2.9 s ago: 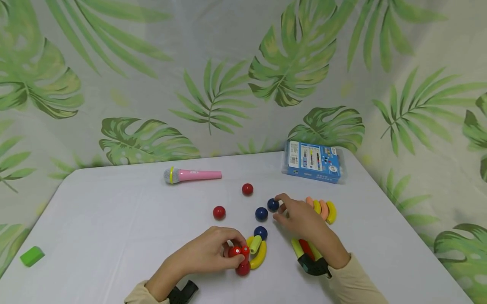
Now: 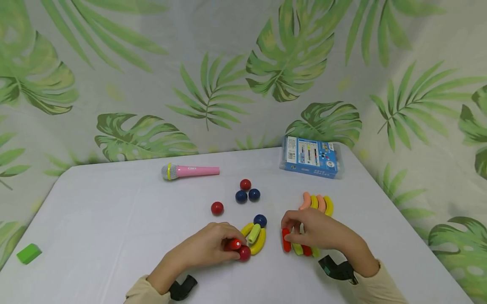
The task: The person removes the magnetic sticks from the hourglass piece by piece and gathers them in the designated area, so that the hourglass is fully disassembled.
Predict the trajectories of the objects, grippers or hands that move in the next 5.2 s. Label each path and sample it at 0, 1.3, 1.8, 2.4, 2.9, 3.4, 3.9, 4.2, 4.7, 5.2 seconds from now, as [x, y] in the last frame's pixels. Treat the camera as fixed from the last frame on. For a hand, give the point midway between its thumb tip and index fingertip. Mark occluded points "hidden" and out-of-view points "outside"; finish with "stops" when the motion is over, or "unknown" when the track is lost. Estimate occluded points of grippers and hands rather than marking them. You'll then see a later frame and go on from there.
red magnetic ball: [227, 246] [228, 244] [232, 249] [232, 249] [232, 248] [232, 249] [232, 249] [233, 249] [231, 232] [233, 223]
red magnetic ball: [244, 253] [244, 253] [244, 253] [244, 253] [244, 253] [244, 253] [244, 253] [246, 261] [248, 268] [249, 273]
short red magnetic stick: [235, 244] [237, 240] [250, 227] [318, 231] [318, 242] [321, 247] stops
curved yellow magnetic stick: [247, 230] [247, 230] [247, 230] [247, 230] [247, 230] [247, 230] [247, 230] [246, 240] [246, 247] [245, 250]
curved yellow magnetic stick: [259, 242] [259, 242] [259, 242] [259, 242] [259, 242] [259, 242] [259, 242] [262, 253] [264, 258] [263, 258]
left hand: [246, 250] [243, 244] [244, 251] [244, 250] [244, 250] [245, 248] [243, 248] [244, 248] [240, 233] [244, 232]
right hand: [287, 233] [247, 242] [257, 226] [316, 226] [315, 235] [276, 224] [258, 244] [260, 234] [262, 239] [264, 235]

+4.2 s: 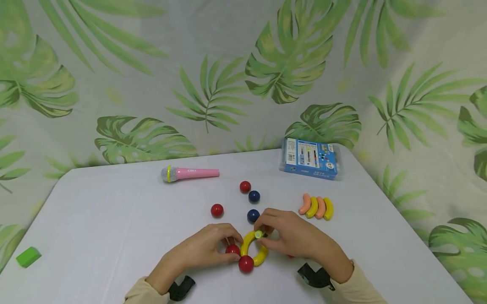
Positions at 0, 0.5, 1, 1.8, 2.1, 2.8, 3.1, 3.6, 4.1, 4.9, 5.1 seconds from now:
blue magnetic ball: [259, 228] [259, 228] [259, 228] [252, 256] [252, 256] [251, 257] [251, 257] [250, 255] [248, 254] [258, 256] [259, 257]
red magnetic ball: [233, 251] [231, 234] [233, 225] stops
red magnetic ball: [246, 263] [248, 270] [249, 275] [249, 299] [251, 301] [251, 301] [251, 301] [251, 301] [250, 300] [226, 268] hidden
short light green magnetic stick: [259, 234] [260, 240] [261, 236] [254, 244] [258, 245] [287, 222] [281, 243] [281, 250] hidden hidden hidden
curved yellow magnetic stick: [246, 242] [245, 248] [245, 252] [239, 280] [240, 282] [240, 282] [240, 282] [240, 282] [238, 281] [239, 254] [239, 257]
curved yellow magnetic stick: [262, 255] [263, 259] [263, 259] [261, 279] [261, 281] [261, 281] [261, 281] [261, 281] [259, 280] [246, 275] [243, 271]
left hand: [244, 250] [240, 235] [244, 234] [255, 255] [254, 255] [254, 257] [255, 257] [256, 255] [249, 266] [246, 264] [242, 267]
right hand: [260, 236] [262, 241] [264, 237] [257, 241] [263, 236] [290, 219] [282, 233] [278, 238] [249, 253] [256, 258] [258, 258]

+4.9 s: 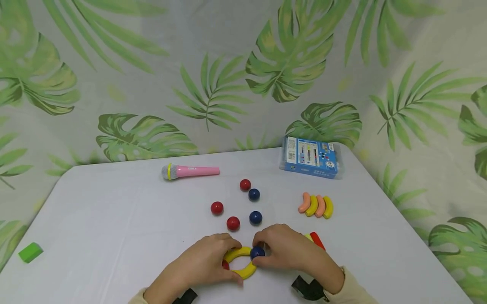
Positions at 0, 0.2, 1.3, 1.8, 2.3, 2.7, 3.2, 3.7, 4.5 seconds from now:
blue magnetic ball: [257, 253] [259, 254] [258, 250] [259, 232] [245, 211] stops
red magnetic ball: [225, 265] hidden hidden hidden hidden [223, 261] [216, 261] stops
curved yellow magnetic stick: [245, 273] [243, 268] [244, 264] [244, 265] [243, 264] [241, 265] [242, 271] [261, 256] [338, 211]
left hand: [245, 262] [242, 264] [251, 260] [251, 261] [251, 261] [246, 258] [235, 257] stops
right hand: [256, 256] [258, 256] [259, 251] [260, 232] [247, 211] [251, 214] [253, 271] [269, 250] [340, 197]

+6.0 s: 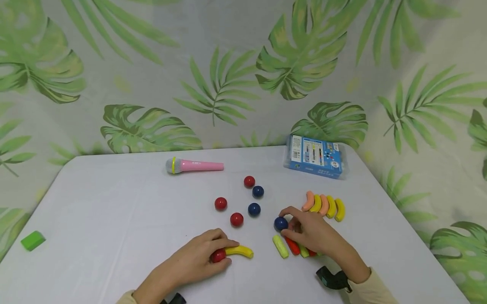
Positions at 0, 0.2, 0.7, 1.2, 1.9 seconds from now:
blue magnetic ball: [281, 224] [280, 222] [252, 195] [243, 199] [243, 199]
curved yellow magnetic stick: [240, 250] [240, 250] [240, 250] [239, 250] [270, 238]
right hand: [283, 225] [282, 222] [255, 196] [247, 208] [280, 238]

